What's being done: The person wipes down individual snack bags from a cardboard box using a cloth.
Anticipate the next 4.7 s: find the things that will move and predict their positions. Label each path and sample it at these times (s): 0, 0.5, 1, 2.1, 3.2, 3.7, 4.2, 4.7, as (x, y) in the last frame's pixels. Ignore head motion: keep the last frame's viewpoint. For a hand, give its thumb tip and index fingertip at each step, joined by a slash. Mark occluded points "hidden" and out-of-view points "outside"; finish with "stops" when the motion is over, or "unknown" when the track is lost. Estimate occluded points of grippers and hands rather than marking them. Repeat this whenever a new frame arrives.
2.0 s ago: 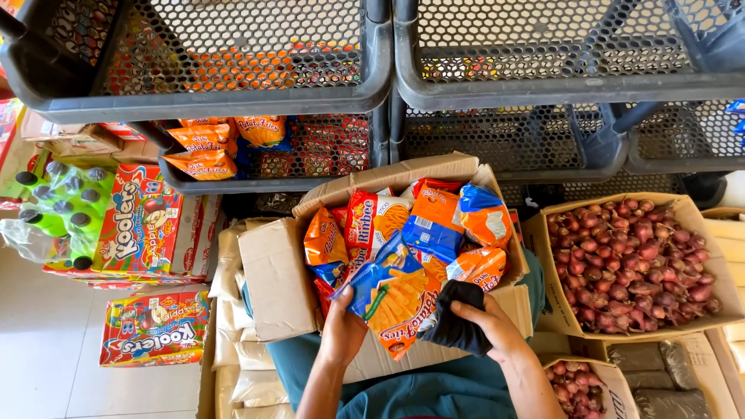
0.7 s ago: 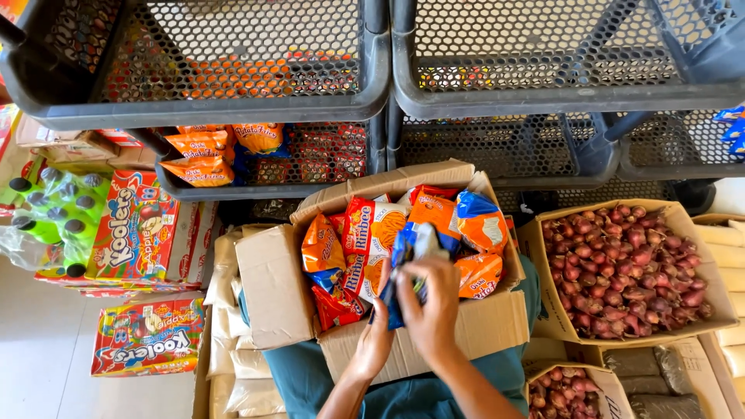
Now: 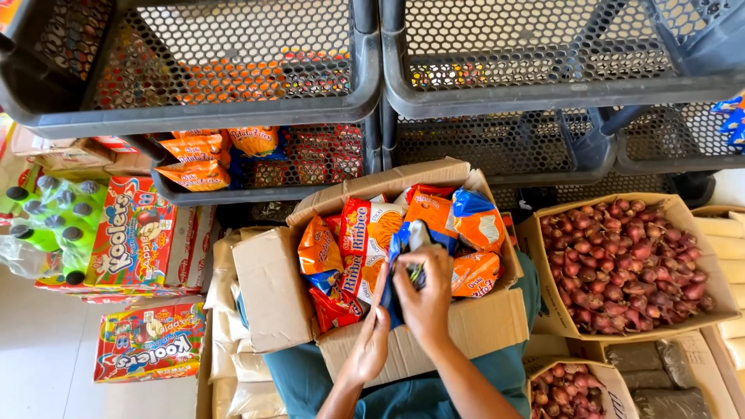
orange and blue Potato Fries snack bag: (396, 277) (387, 286) (384, 282) (389, 292) (375, 277) (375, 280) (384, 281) (374, 266)
dark cloth: (416, 250) (408, 251) (409, 257) (420, 272) (383, 273) (391, 268) (405, 268) (367, 282)
left hand: (380, 302)/(383, 269) (369, 304)/(375, 268) (361, 291)/(377, 270) (346, 285)/(375, 269) (353, 290)/(378, 272) (355, 294)/(372, 273) (375, 308)/(381, 266) (355, 293)/(377, 280)
right hand: (396, 266)/(404, 262) (399, 248)/(405, 243) (390, 275)/(407, 241) (441, 262)/(428, 251) (372, 274)/(384, 257) (380, 267)/(393, 259) (395, 256)/(400, 259) (364, 286)/(375, 268)

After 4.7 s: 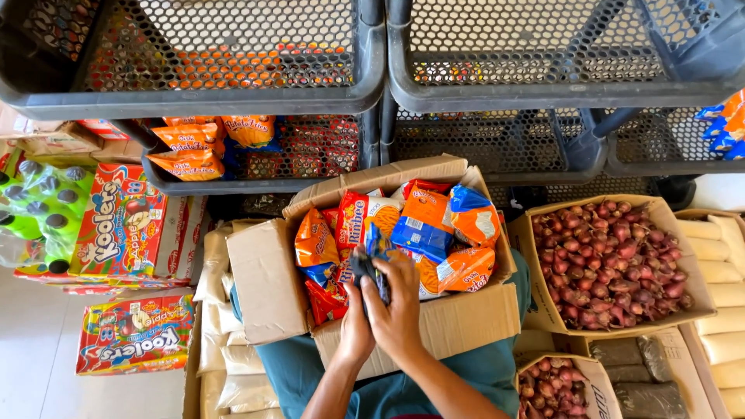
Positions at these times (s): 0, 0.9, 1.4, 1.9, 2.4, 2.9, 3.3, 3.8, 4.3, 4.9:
orange and blue Potato Fries snack bag: (372, 262) (381, 280) (404, 290) (401, 291) (397, 292) (394, 293) (389, 273) (413, 293) (421, 301) (399, 300)
dark cloth: (369, 277) (413, 278) (453, 261) (445, 259) (380, 278) (423, 245) (392, 292) (449, 259) (444, 262) (411, 272)
left hand: (353, 288)/(376, 276) (333, 288)/(347, 249) (349, 296)/(369, 254) (345, 268)/(372, 245) (358, 284)/(367, 253) (350, 282)/(367, 251) (342, 282)/(356, 248) (361, 305)/(373, 258) (414, 309)/(412, 276) (407, 300)/(411, 282)
right hand: (366, 280)/(376, 263) (416, 264)/(420, 249) (443, 259)/(446, 229) (435, 257)/(438, 234) (376, 281)/(382, 260) (411, 247)/(420, 237) (384, 286)/(393, 271) (439, 246)/(437, 236) (435, 254)/(436, 232) (404, 275)/(406, 259)

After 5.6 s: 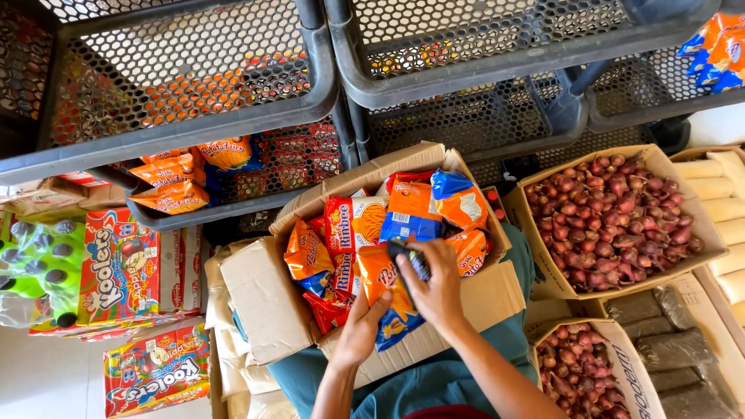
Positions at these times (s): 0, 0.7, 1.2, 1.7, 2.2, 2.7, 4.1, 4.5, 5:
orange and blue Potato Fries snack bag: (388, 293) (399, 293) (397, 300) (402, 304) (400, 301) (396, 294) (377, 274) (380, 270) (373, 289)
dark cloth: (410, 262) (439, 265) (426, 269) (424, 269) (421, 272) (423, 271) (375, 297) (372, 300) (388, 269)
left hand: (389, 294)/(387, 268) (395, 310)/(383, 274) (365, 283)/(382, 260) (378, 287)/(391, 264) (378, 289)/(387, 263) (386, 294)/(388, 261) (342, 295)/(374, 293) (343, 295)/(372, 275) (341, 295)/(366, 260)
right hand: (400, 260)/(410, 250) (429, 248)/(428, 241) (417, 257)/(422, 246) (415, 257)/(417, 242) (413, 258)/(417, 248) (415, 256)/(418, 250) (368, 298)/(372, 278) (364, 296)/(372, 284) (376, 271)/(389, 266)

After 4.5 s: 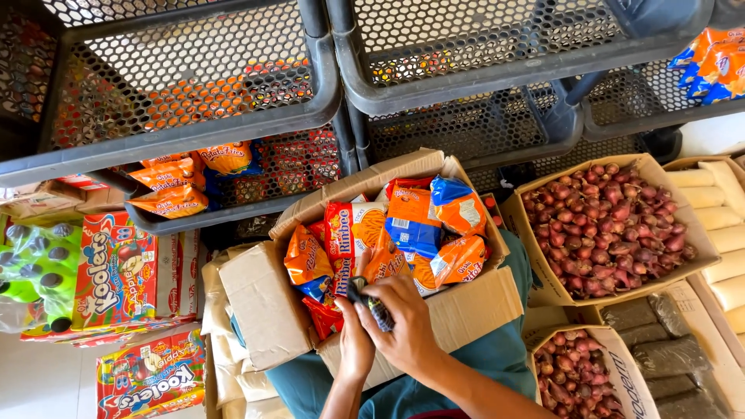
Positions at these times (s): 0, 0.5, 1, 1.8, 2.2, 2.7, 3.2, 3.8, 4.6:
orange and blue Potato Fries snack bag: (378, 274) (371, 293) (371, 285) (385, 299) (390, 297) (391, 302) (376, 281) (392, 305) (392, 299)
dark cloth: (371, 304) (387, 273) (393, 274) (399, 269) (410, 266) (405, 259) (379, 303) (420, 246) (424, 252)
left hand: (341, 299)/(370, 279) (339, 299)/(365, 264) (348, 298)/(362, 258) (377, 310)/(389, 267) (378, 316)/(396, 278) (373, 311)/(387, 276) (347, 303)/(343, 254) (328, 298)/(341, 256) (326, 288)/(338, 247)
right hand: (363, 300)/(371, 288) (375, 275)/(388, 270) (385, 258)/(394, 259) (392, 260)/(396, 264) (399, 247)/(398, 248) (396, 241)/(400, 242) (372, 295)/(383, 291) (408, 238)/(416, 234) (411, 248)/(417, 241)

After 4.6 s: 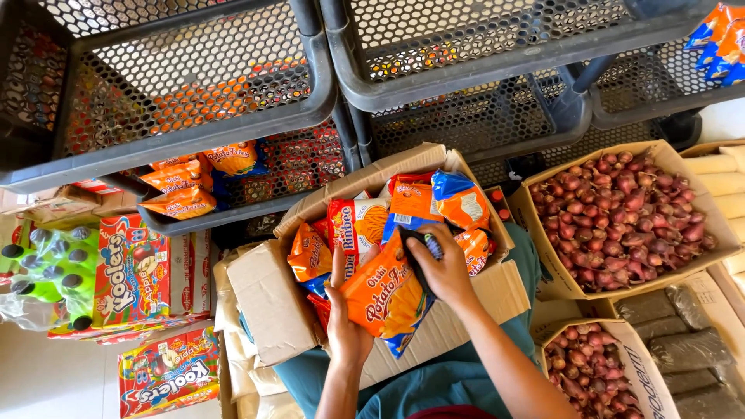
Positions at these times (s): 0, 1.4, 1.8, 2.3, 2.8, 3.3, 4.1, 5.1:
orange and blue Potato Fries snack bag: (390, 297) (372, 263) (372, 256) (377, 253) (355, 254) (358, 253) (354, 246) (368, 253)
dark cloth: (423, 249) (422, 285) (370, 299) (352, 270) (361, 309) (367, 310) (366, 301) (352, 280)
left hand: (323, 287)/(336, 247) (353, 272)/(363, 252) (337, 274)/(352, 248) (350, 287)/(368, 264) (314, 267)/(314, 238) (318, 273)/(316, 241) (316, 276)/(316, 239) (341, 281)/(359, 265)
right hand: (409, 246)/(415, 239) (404, 278)/(411, 257) (366, 298)/(367, 280) (348, 275)/(342, 254) (368, 320)/(351, 296) (367, 314)/(354, 293) (355, 298)/(351, 281) (342, 282)/(341, 264)

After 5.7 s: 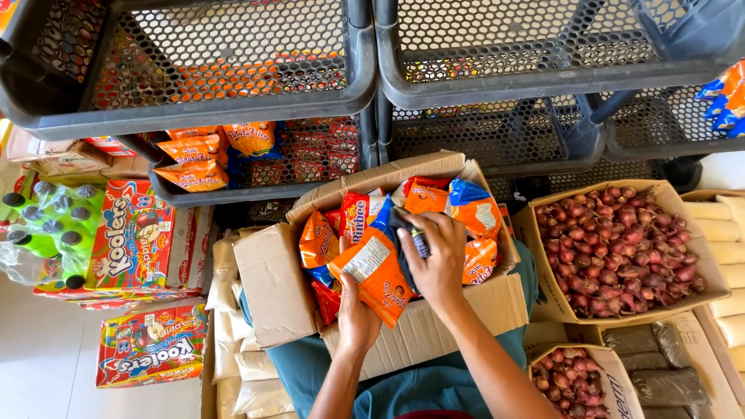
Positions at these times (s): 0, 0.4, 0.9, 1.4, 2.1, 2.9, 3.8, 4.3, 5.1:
orange and blue Potato Fries snack bag: (375, 265) (373, 266) (375, 263) (377, 271) (381, 279) (397, 270) (401, 298) (391, 292) (362, 265)
dark cloth: (409, 242) (406, 243) (416, 238) (386, 262) (392, 268) (467, 222) (445, 256) (442, 269) (383, 258)
left hand: (341, 273)/(344, 240) (338, 272)/(340, 240) (334, 271)/(336, 240) (365, 279)/(375, 269) (374, 285)/(388, 276) (384, 281)/(392, 252) (379, 292)/(393, 273) (354, 279)/(369, 258) (352, 280)/(375, 263)
right hand: (401, 233)/(408, 217) (397, 242)/(407, 226) (408, 237)/(414, 221) (382, 266)/(383, 248) (396, 274)/(387, 254) (451, 224)/(456, 208) (431, 251)/(439, 239) (430, 259)/(415, 243) (376, 259)/(379, 240)

